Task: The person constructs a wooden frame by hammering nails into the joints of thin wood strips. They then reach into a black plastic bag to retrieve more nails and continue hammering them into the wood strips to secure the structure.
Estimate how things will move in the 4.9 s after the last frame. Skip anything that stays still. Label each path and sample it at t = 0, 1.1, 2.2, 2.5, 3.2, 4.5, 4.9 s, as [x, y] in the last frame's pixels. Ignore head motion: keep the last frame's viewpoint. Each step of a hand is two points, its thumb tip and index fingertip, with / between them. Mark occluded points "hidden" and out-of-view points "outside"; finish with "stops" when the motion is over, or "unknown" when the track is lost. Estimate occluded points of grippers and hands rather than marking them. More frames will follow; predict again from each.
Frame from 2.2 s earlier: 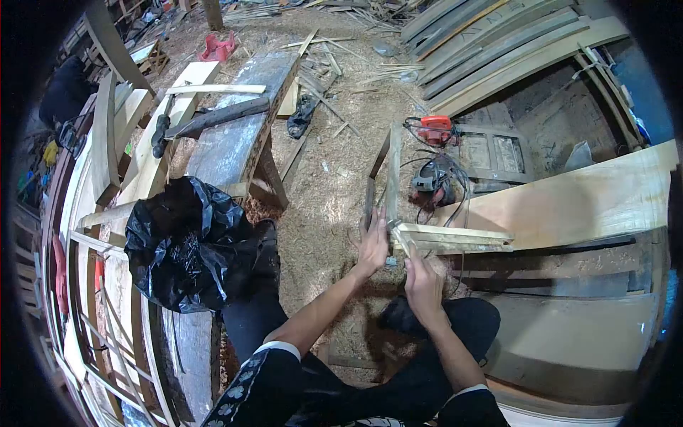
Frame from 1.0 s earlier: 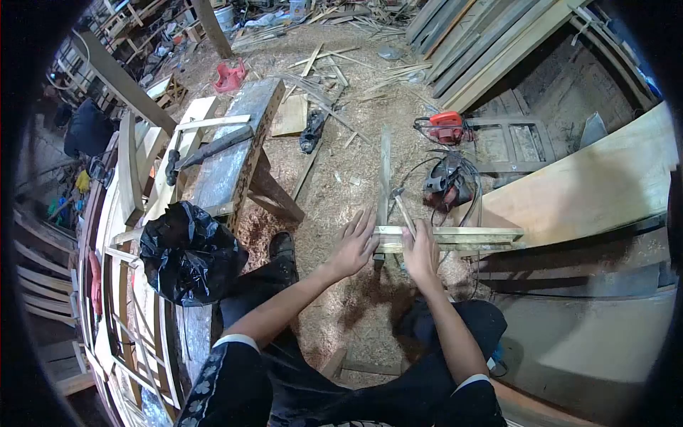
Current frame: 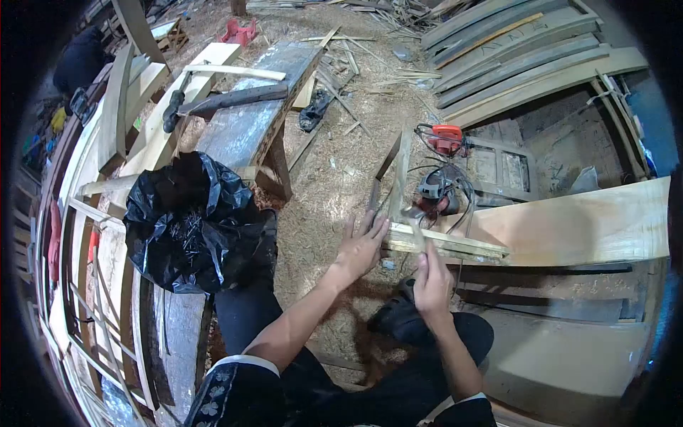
small hammer with wooden handle: [419, 239] [414, 241] [417, 242] [418, 239] [410, 242] [424, 241] [406, 245]

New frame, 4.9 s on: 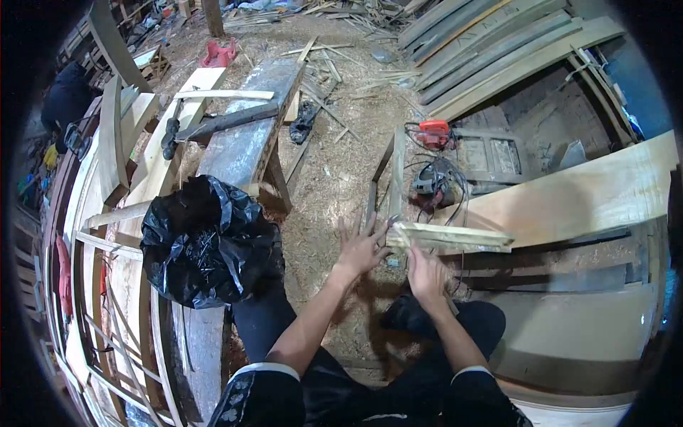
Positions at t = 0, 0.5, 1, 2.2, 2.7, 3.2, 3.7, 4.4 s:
small hammer with wooden handle: [407, 240] [429, 233] [417, 230] [434, 230] [432, 223] [419, 221] [407, 220] [424, 233]
wooden frame of thin strips: [443, 236] [443, 236] [443, 237] [454, 240] [458, 241] [455, 238] stops
left hand: [390, 252]/[389, 223] [389, 253]/[386, 222] [391, 253]/[389, 223] [399, 246]/[391, 214] [403, 250]/[402, 219] [392, 247]/[389, 218] [387, 244]/[376, 216] [395, 250]/[389, 220]
right hand: [413, 253]/[415, 235] [423, 249]/[429, 230] [421, 238]/[425, 219] [438, 236]/[439, 226] [431, 232]/[436, 226] [420, 230]/[427, 227] [410, 228]/[416, 222] [429, 242]/[428, 232]

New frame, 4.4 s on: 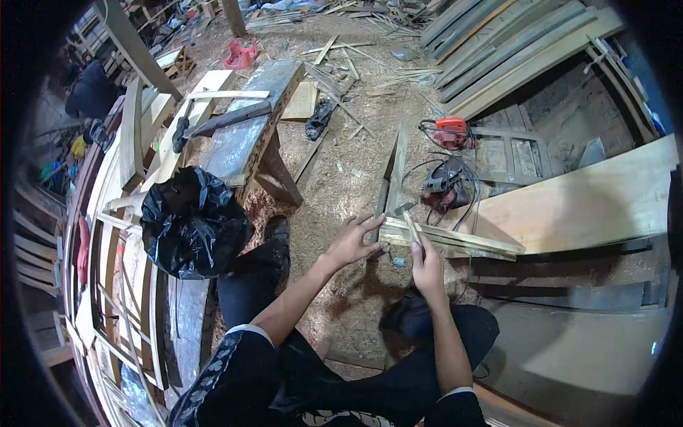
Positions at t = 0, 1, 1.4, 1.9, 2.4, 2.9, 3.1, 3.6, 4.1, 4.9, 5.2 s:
small hammer with wooden handle: [413, 231] [413, 233] [417, 233] [417, 232] [416, 234] [408, 235] [399, 238] [447, 228] [428, 230] [412, 216] [327, 199]
left hand: [385, 247]/[382, 215] [386, 246]/[385, 215] [384, 249]/[382, 219] [383, 248]/[382, 216] [382, 244]/[382, 213] [383, 239]/[374, 206] [386, 243]/[377, 209] [388, 244]/[383, 206] [389, 254]/[394, 223] [375, 240]/[377, 202] [240, 244]/[220, 209]
right hand: [417, 240]/[420, 230] [420, 250]/[425, 231] [417, 250]/[424, 230] [412, 249]/[418, 230] [414, 251]/[418, 231] [412, 249]/[419, 229] [407, 255]/[412, 237] [439, 238]/[448, 223] [430, 240]/[436, 228] [413, 233]/[422, 221] [325, 221]/[335, 208]

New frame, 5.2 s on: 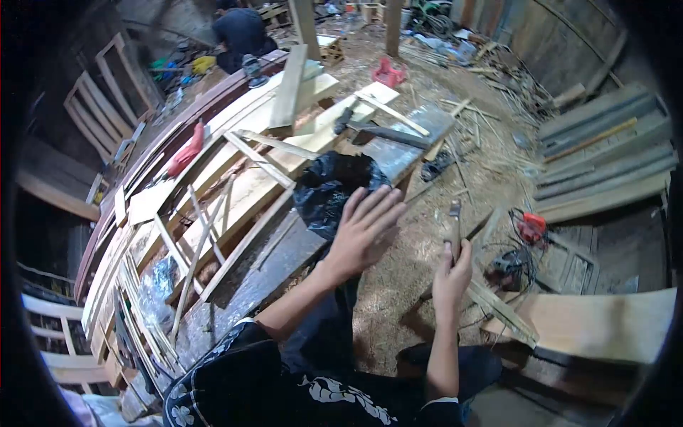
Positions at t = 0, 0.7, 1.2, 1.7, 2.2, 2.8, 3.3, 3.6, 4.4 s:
small hammer with wooden handle: [456, 233] [366, 206] [363, 214] [364, 218] [385, 234] [486, 280] [496, 278] [494, 281] [485, 271]
small metal nail: hidden hidden hidden hidden hidden [442, 275] [462, 267] [465, 263] [464, 269]
left hand: [395, 231]/[403, 202] [326, 217]/[324, 196] [327, 217]/[325, 204] [326, 214]/[324, 206] [328, 227]/[328, 218] [435, 274]/[440, 272] [460, 267]/[460, 263] [464, 264]/[463, 262] [459, 271]/[464, 265]
right hand: [450, 246]/[456, 241] [364, 214]/[373, 212] [359, 220]/[372, 220] [357, 224]/[373, 225] [376, 237]/[393, 237] [478, 285]/[484, 286] [496, 283]/[494, 285] [491, 284]/[489, 290] [484, 275]/[484, 279]

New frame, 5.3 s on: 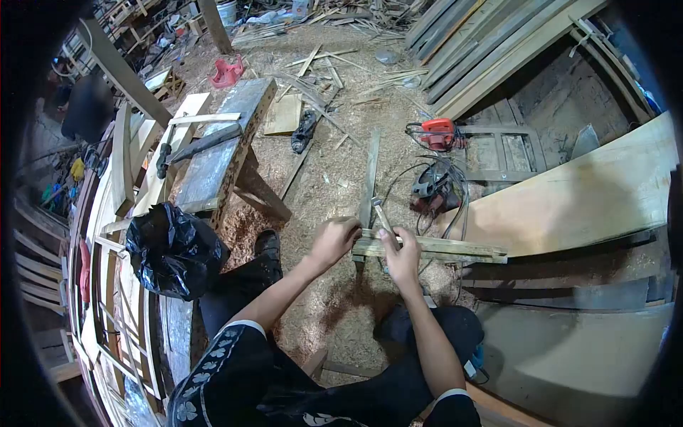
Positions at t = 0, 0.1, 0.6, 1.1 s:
small hammer with wooden handle: [385, 224] [384, 224] [380, 228] [380, 246]
right hand: [382, 230]/[390, 232] [382, 231]/[390, 233] [380, 237]/[384, 240] [377, 259]/[382, 251]

